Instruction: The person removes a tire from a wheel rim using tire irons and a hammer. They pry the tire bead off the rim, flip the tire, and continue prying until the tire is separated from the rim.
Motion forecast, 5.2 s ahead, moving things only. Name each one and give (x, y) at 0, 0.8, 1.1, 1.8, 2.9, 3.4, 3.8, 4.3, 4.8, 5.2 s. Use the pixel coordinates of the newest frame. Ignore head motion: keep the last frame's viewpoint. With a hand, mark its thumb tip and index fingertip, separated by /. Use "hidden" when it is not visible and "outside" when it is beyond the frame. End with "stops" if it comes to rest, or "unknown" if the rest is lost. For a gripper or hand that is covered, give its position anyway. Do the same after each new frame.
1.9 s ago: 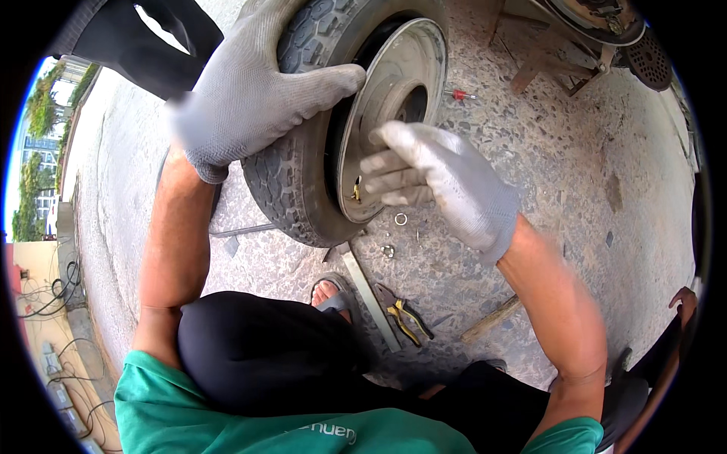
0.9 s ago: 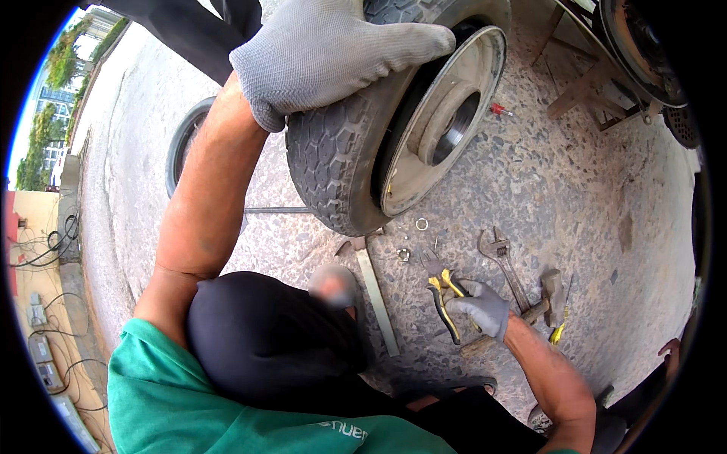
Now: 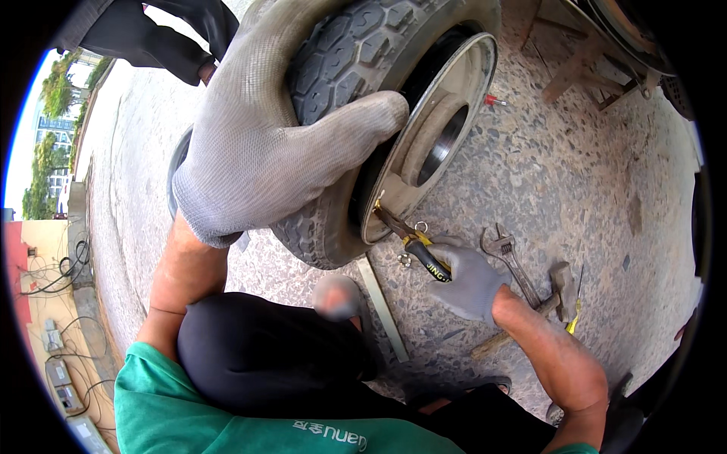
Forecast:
wheel with black tire and steel rim: (386, 131) (395, 129) (395, 127) (400, 130) (515, 224) (510, 227) stops
yellow and black pliers: (413, 242) (418, 237) (417, 231) (450, 224) hidden hidden hidden hidden hidden hidden
claw hammer with pale metal handle: (381, 304) (381, 304) (381, 304) (381, 304) (381, 304) (381, 304) (381, 304) (374, 299) (371, 299) (362, 212)
left hand: (375, 150)/(363, 23) (394, 157)/(390, 11) (398, 161)/outside (391, 152)/(383, 22) (447, 244)/(452, 229) (419, 195)/(411, 185) (408, 181)/(401, 177) (365, 266)/(358, 266) (368, 254)/(357, 257) (367, 162)/(353, 179)
right hand: (437, 281)/(427, 252) (436, 280)/(432, 258) (440, 272)/(436, 247) (476, 260)/(466, 240) (614, 254)/(594, 238) (607, 260)/(591, 250) (617, 244)/(606, 254) (607, 244)/(596, 251) (598, 254)/(585, 257) (616, 231)/(592, 228)

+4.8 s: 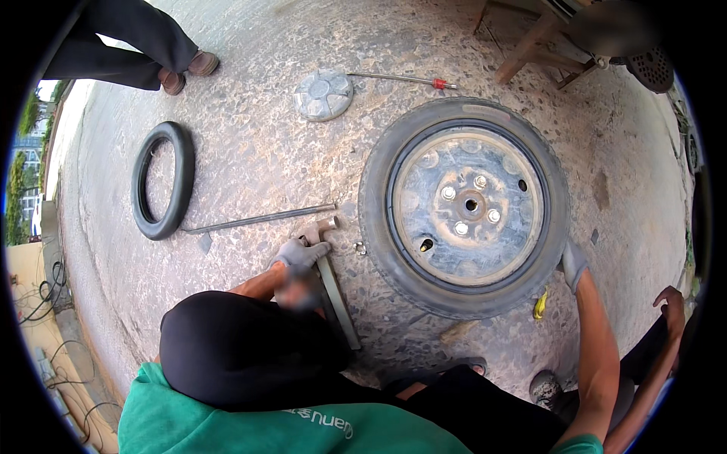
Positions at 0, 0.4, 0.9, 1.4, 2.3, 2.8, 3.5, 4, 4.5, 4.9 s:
wheel with black tire and steel rim: (467, 207) (467, 207) (468, 207) (463, 215) (357, 322) (350, 325) stops
claw hammer with pale metal handle: (333, 289) (315, 204) (329, 156) stops
long black tire iron: (261, 218) (261, 218) (261, 218) (261, 218) (261, 218) (255, 219) (227, 272) (170, 449) (207, 453) outside
left hand: (326, 246)/(317, 249) (317, 154)/(304, 172) (365, 140)/(361, 147) (373, 150)/(363, 164) (266, 284)/(272, 290) (244, 245)/(236, 219) (214, 299)/(215, 295) outside/(201, 452) (209, 448)/(207, 413) (271, 400)/(280, 397)
right hand: (563, 230)/(551, 234) (580, 206)/(555, 205) (569, 194)/(546, 192) (576, 207)/(551, 201) (458, 318)/(441, 316) (441, 326)/(453, 322) (444, 358)/(456, 337) outside outside outside

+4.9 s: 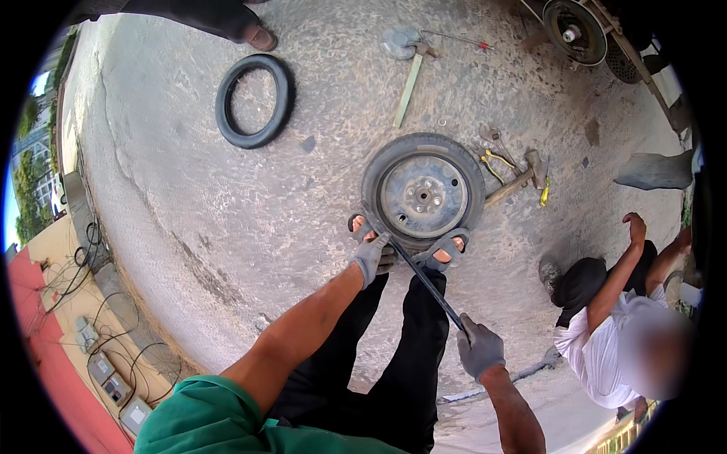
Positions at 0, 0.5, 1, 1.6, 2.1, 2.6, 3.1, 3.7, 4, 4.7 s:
long black tire iron: (415, 267) (447, 265) (443, 244) (430, 239) (350, 242) (348, 240) (363, 244) (391, 234) (394, 232) (443, 220)
left hand: (387, 234)/(389, 236) (442, 250)/(447, 255) (434, 232)/(441, 237) (417, 224)/(422, 228) (352, 261)/(358, 265) (356, 260)/(357, 262) (368, 258)/(366, 262) (377, 252)/(378, 257) (379, 250)/(379, 256) (428, 221)/(434, 226)
right hand: (460, 336)/(465, 315) (485, 326)/(486, 303) (486, 294)/(484, 273) (466, 287)/(466, 272) (306, 308)/(340, 292) (308, 296)/(319, 300) (329, 293)/(334, 300) (346, 287)/(350, 295) (352, 281)/(355, 291) (477, 260)/(459, 267)

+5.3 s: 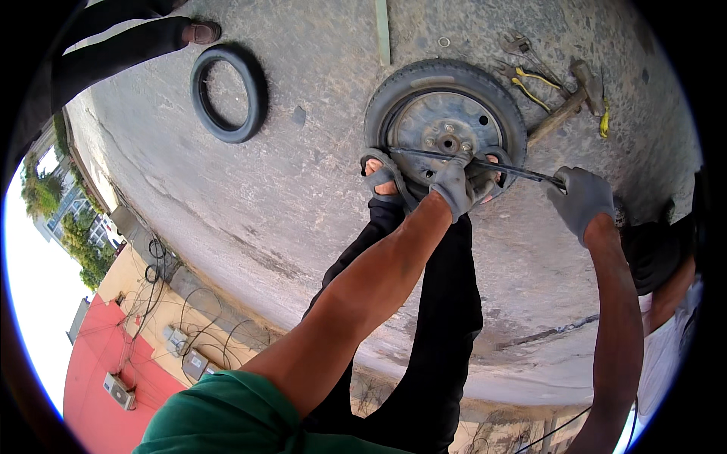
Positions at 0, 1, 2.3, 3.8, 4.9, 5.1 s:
long black tire iron: (477, 162) (496, 176) (471, 200) (284, 131) (287, 79) (292, 55)
left hand: (468, 151)/(481, 156) (509, 177)/(513, 182) (398, 113)/(375, 89) (267, 138)/(268, 134) (271, 70)/(273, 70) (279, 50)/(282, 52)
right hand: (550, 192)/(562, 185) (571, 249)/(580, 260) (519, 277)/(528, 285) (245, 274)/(250, 266) (323, 263)/(304, 250) (322, 271)/(296, 239)

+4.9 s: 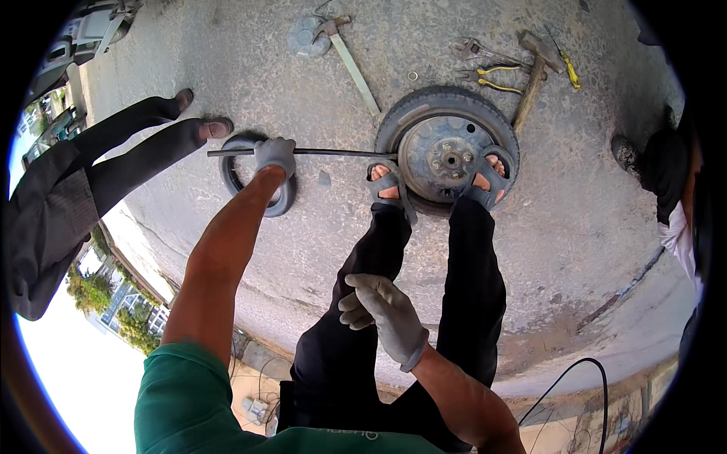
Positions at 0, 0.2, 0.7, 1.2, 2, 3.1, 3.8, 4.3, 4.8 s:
long black tire iron: (302, 151) (299, 130) (300, 151) (299, 180) (471, 198) (464, 191) (447, 204) (339, 154) (321, 81)
left hand: (287, 148)/(289, 147) (287, 129)/(290, 129) (305, 158)/(301, 154) (286, 187)/(283, 183) (480, 202)/(494, 223) (457, 152)/(464, 159) (444, 147)/(451, 159) (360, 171)/(361, 160) (306, 87)/(309, 83)
right hand: (363, 278)/(350, 275) (358, 276)/(339, 264) (402, 265)/(387, 262) (413, 246)/(392, 238) (474, 312)/(463, 326) (491, 270)/(492, 276) (455, 287)/(437, 298) (346, 230)/(314, 242) (382, 265)/(358, 264)

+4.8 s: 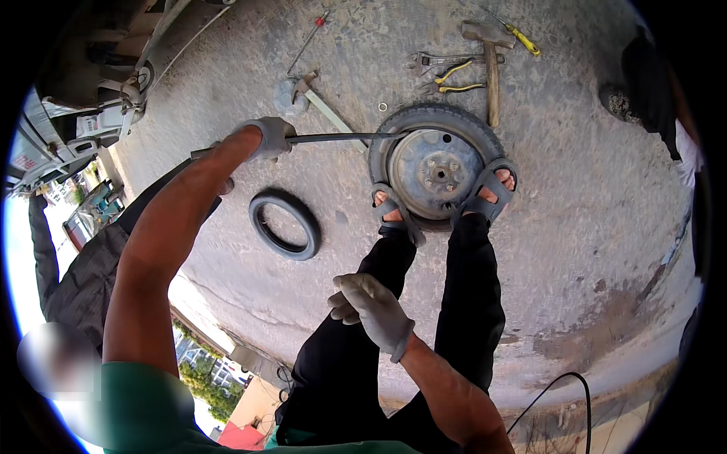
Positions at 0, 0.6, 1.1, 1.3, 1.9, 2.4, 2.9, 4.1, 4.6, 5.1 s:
long black tire iron: (298, 140) (301, 126) (308, 97) (307, 119) (277, 139) (356, 181) (376, 175) (386, 191) (419, 286) (448, 305)
left hand: (286, 149)/(291, 143) (285, 129)/(286, 125) (303, 98)/(302, 98) (303, 121)/(302, 120) (253, 155)/(264, 139) (353, 184)/(356, 180) (371, 179)/(374, 172) (382, 197)/(385, 189) (431, 294)/(420, 291) (453, 324)/(442, 315)
right hand: (348, 281)/(337, 284) (373, 254)/(357, 257) (358, 219)/(338, 218) (362, 231)/(343, 231) (359, 245)/(343, 243) (373, 255)/(362, 254) (395, 255)/(385, 253) (469, 212)/(488, 223) (466, 215)/(480, 223) (465, 223)/(482, 225)

